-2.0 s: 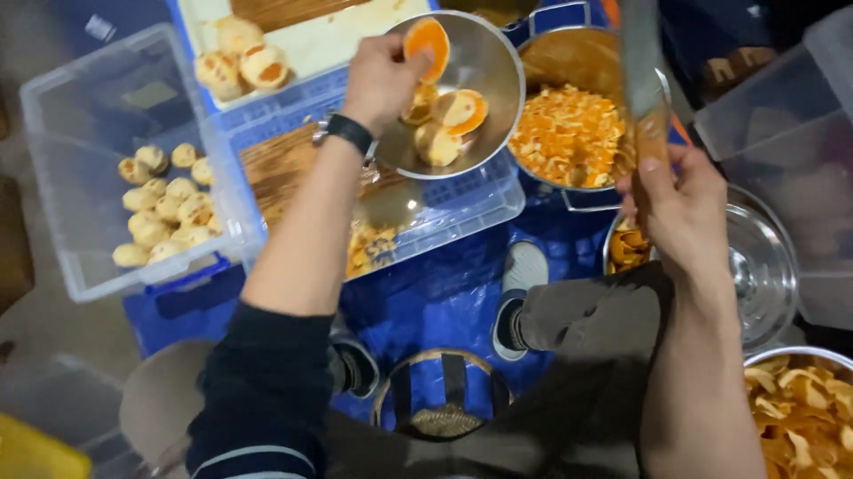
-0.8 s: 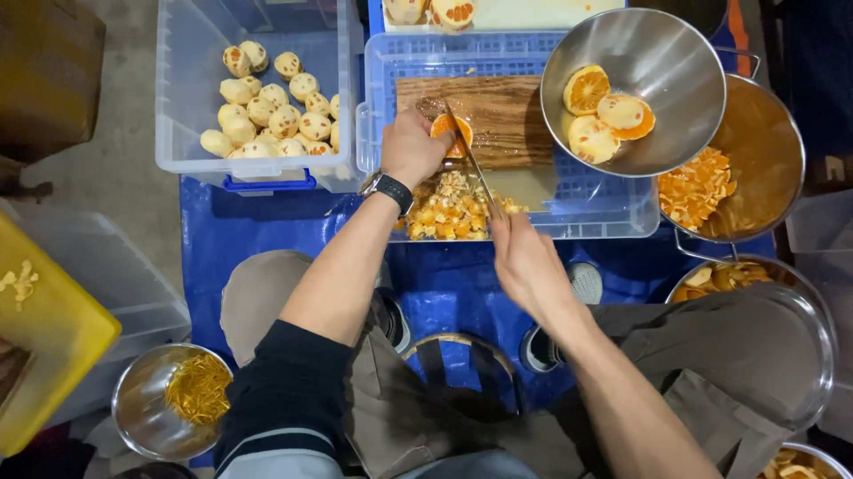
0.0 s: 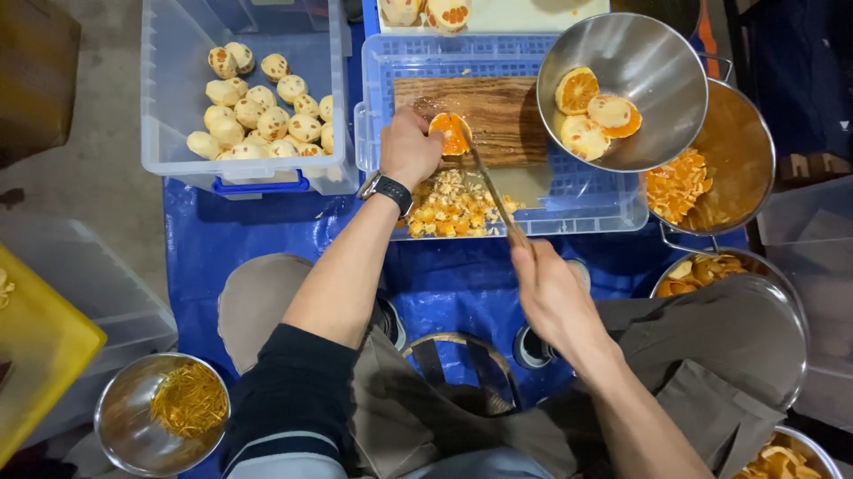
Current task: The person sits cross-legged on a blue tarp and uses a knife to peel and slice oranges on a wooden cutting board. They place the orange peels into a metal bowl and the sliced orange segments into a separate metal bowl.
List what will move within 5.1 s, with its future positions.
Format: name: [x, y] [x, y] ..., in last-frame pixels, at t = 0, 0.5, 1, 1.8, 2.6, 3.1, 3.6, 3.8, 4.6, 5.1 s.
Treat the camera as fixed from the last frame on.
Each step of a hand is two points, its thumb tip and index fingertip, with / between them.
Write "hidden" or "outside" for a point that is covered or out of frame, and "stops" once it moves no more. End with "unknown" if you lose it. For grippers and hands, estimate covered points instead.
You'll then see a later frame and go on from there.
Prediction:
knife with wooden handle: [494, 194] [454, 157] [481, 210] [519, 186] [493, 186] [488, 180] [497, 172] [484, 192] [487, 201] [529, 175]
orange slice: [449, 133] [452, 132] [451, 137] [470, 134] [473, 133] [474, 137] [475, 136] [471, 136] [472, 134] [486, 128]
left hand: [436, 131]/[427, 130] [432, 133]/[428, 131] [439, 138]/[430, 136] [461, 156]/[462, 133] [469, 151]/[463, 136] [470, 151]/[463, 139] [467, 159]/[458, 129] [460, 163]/[451, 133] [460, 157]/[450, 142] [465, 143]/[463, 133]
right hand: [515, 250]/[513, 257] [473, 207]/[481, 227] [502, 262]/[503, 273] [530, 233]/[530, 244] [503, 234]/[501, 239] [496, 227]/[497, 242] [505, 228]/[505, 239] [500, 241]/[499, 248] [500, 249]/[499, 256] [544, 230]/[543, 240]

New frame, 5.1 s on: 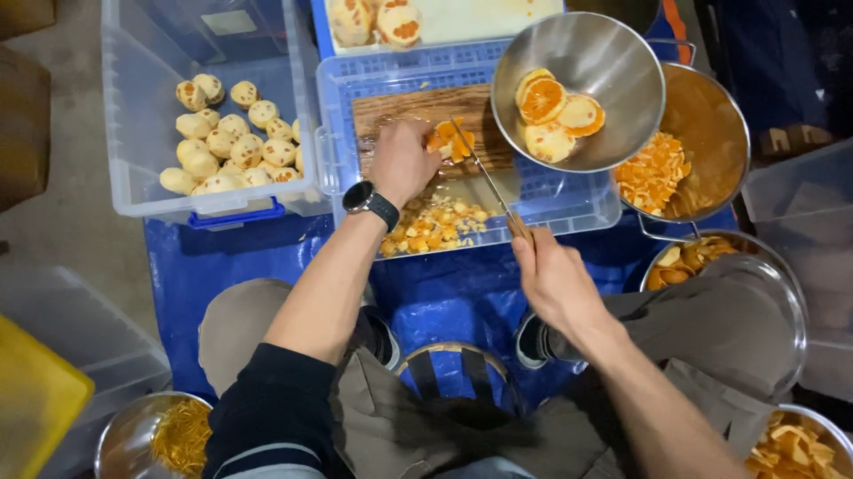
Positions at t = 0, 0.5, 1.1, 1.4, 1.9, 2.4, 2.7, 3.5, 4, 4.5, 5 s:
knife with wooden handle: [493, 186] [516, 207] [479, 221] [471, 181] [444, 195] [414, 167] [434, 199] [407, 178] [446, 240] [485, 251] [458, 195]
orange slice: [541, 101] [555, 91] [564, 109] [463, 95] [406, 151] [406, 150] [408, 152] [412, 150] [406, 153] [412, 159] [417, 155]
left hand: [433, 157]/[430, 147] [572, 136]/[554, 126] [561, 105]/[567, 100] [472, 98]/[468, 72] [406, 151]/[390, 150] [403, 151]/[387, 148] [405, 150]/[386, 147] [389, 153]/[386, 149] [387, 156]/[381, 154] [378, 167]/[424, 140] [425, 180]/[409, 153]
right hand: [512, 242]/[516, 250] [527, 244]/[526, 246] [491, 243]/[490, 252] [499, 223]/[495, 243] [474, 242]/[473, 257] [431, 215]/[440, 227] [448, 245]/[454, 256] [423, 223]/[437, 237] [472, 290]/[478, 290] [510, 307]/[513, 319] [473, 244]/[478, 249]

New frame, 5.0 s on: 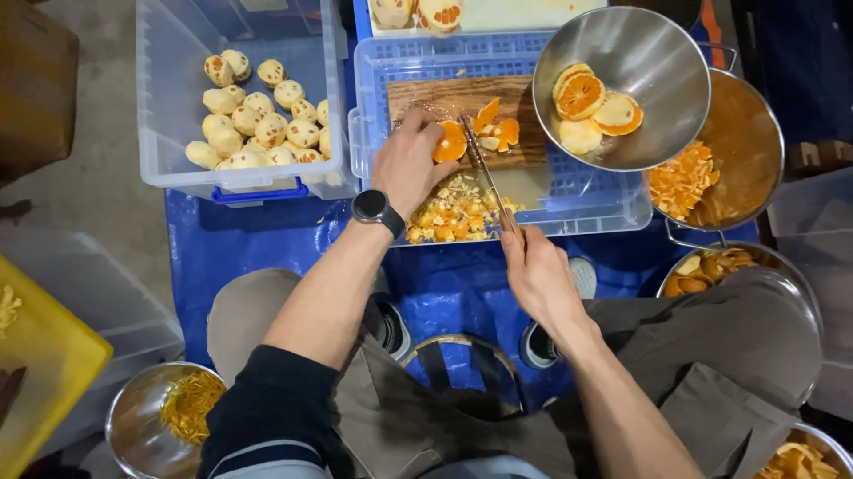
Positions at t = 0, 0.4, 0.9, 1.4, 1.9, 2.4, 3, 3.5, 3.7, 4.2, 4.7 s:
knife with wooden handle: [490, 184] [485, 184] [483, 193] [461, 157] [482, 194] [472, 204] [466, 193] [512, 188] [539, 185] [549, 182] [537, 240]
orange slice: [448, 141] [447, 142] [452, 140] [452, 136] [452, 140] [449, 139] [449, 137] [459, 129] [465, 131] [459, 123] [459, 123]
left hand: [455, 167]/[441, 138] [454, 171]/[436, 137] [461, 163]/[439, 140] [455, 161]/[438, 142] [455, 165]/[439, 140] [443, 161]/[430, 140] [440, 159]/[431, 140] [447, 148]/[441, 126] [451, 117]/[454, 100] [476, 156]/[455, 151] [463, 192]/[462, 175]
right hand: [504, 234]/[505, 240] [496, 238]/[498, 242] [497, 242]/[496, 247] [468, 205]/[475, 218] [497, 245]/[497, 247] [485, 250]/[487, 253] [477, 231]/[483, 238] [511, 236]/[515, 241] [534, 238]/[542, 237] [546, 227]/[548, 221] [565, 280]/[542, 296]

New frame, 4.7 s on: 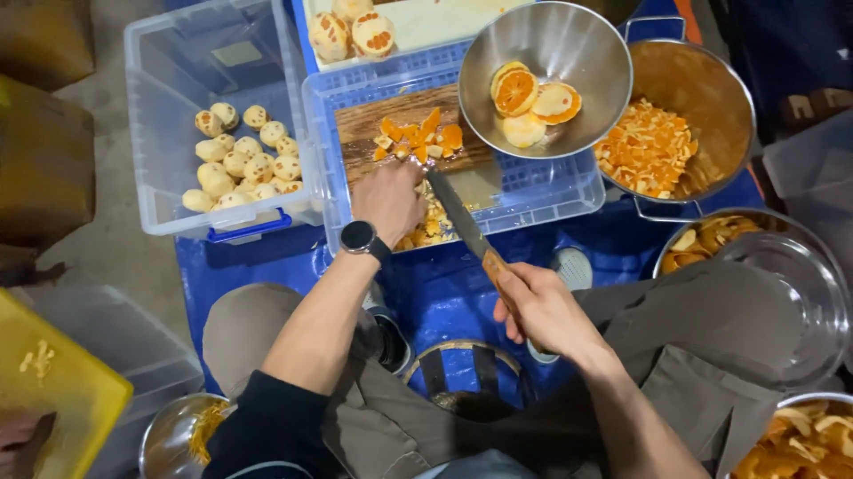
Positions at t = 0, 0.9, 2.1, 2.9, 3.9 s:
knife with wooden handle: [473, 237] [468, 196] [445, 174] [767, 138] [469, 197]
orange slice: [437, 136] [434, 136] [411, 103] hidden hidden
orange slice: [401, 137] [410, 138] [407, 105] hidden hidden
left hand: [418, 201]/[417, 185] [393, 152]/[396, 133] [421, 99]/[421, 81] [716, 67]/[732, 46] [418, 147]/[418, 134]
right hand: [503, 272]/[488, 290] [488, 241]/[484, 262] [454, 202]/[445, 221] [763, 177]/[734, 189] [487, 232]/[491, 269]

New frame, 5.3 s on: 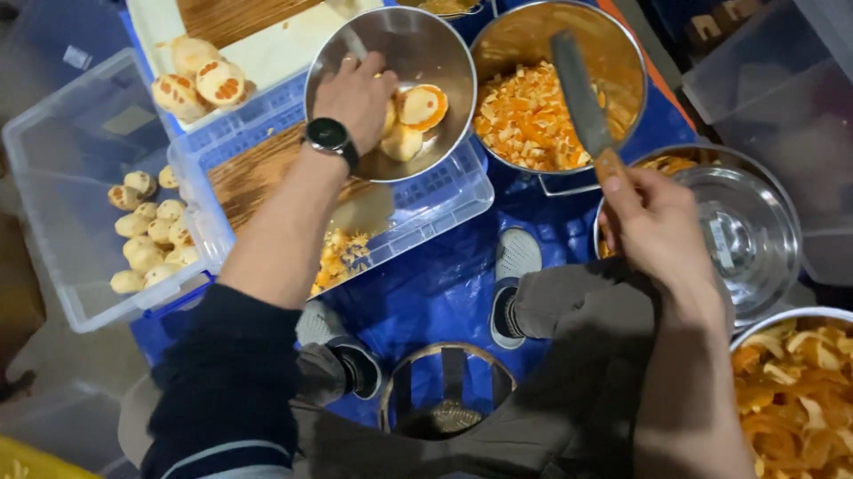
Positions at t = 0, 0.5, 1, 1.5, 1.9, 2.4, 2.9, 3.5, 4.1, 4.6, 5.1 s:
knife with wooden handle: [593, 130] [582, 136] [543, 89] [353, 162] [321, 209] [309, 221] [287, 219] [330, 247] [297, 235] [274, 221] [328, 251]
orange slice with pale pith: [385, 117] [378, 129] [296, 133] [295, 180] [290, 182] [290, 188] [290, 189] [290, 186] stops
left hand: [380, 98]/[389, 85] [367, 124]/[376, 117] [285, 136]/[270, 126] [276, 188]/[266, 174] [271, 192]/[263, 175] [268, 191]/[264, 179] [288, 209]/[270, 182] [287, 209]/[267, 186] [282, 216]/[263, 197] [278, 213]/[268, 204] [278, 212]/[261, 199]
right hand: [607, 170]/[599, 196] [592, 177]/[588, 190] [550, 145]/[549, 143] [395, 215]/[386, 238] [347, 245]/[363, 244] [342, 262]/[358, 258] [305, 254]/[331, 250] [352, 290]/[374, 283] [325, 276]/[347, 270] [296, 254]/[325, 250] [360, 293]/[382, 291]

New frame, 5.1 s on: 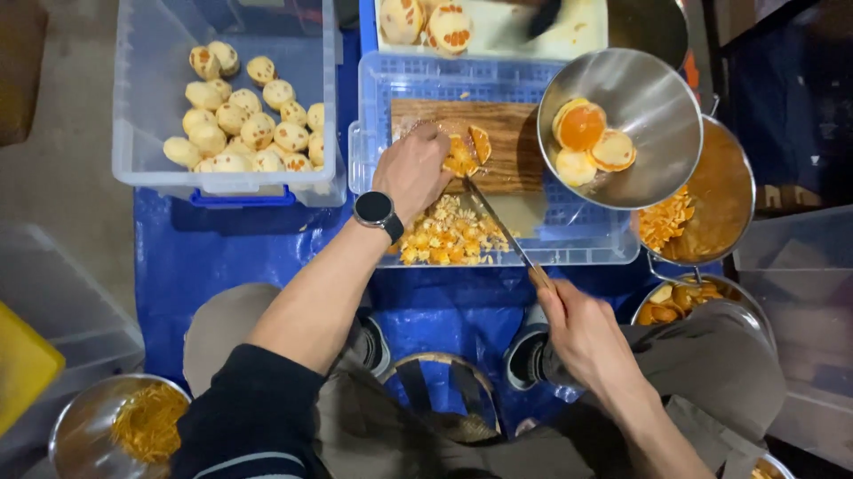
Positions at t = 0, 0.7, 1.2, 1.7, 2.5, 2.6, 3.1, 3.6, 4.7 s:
knife with wooden handle: [510, 237] [525, 221] [504, 204] [485, 186] [498, 200] [508, 192] [480, 208] [480, 211] [537, 200]
orange slice with pale pith: [467, 152] [466, 159] [469, 161] [471, 160] [474, 155] [464, 160] [472, 154] [473, 153] [487, 150]
left hand: [447, 174]/[441, 154] [456, 184]/[463, 143] [470, 179]/[464, 144] [472, 176]/[464, 162] [471, 174]/[463, 156] [468, 179]/[460, 153] [452, 179]/[446, 159] [455, 179]/[446, 165] [471, 137]/[473, 116]
right hand: [542, 291]/[539, 296] [544, 277]/[536, 281] [517, 253]/[513, 253] [497, 232]/[495, 238] [511, 249]/[507, 254] [518, 247]/[515, 251] [495, 258]/[495, 266] [497, 260]/[493, 266] [545, 252]/[538, 262]

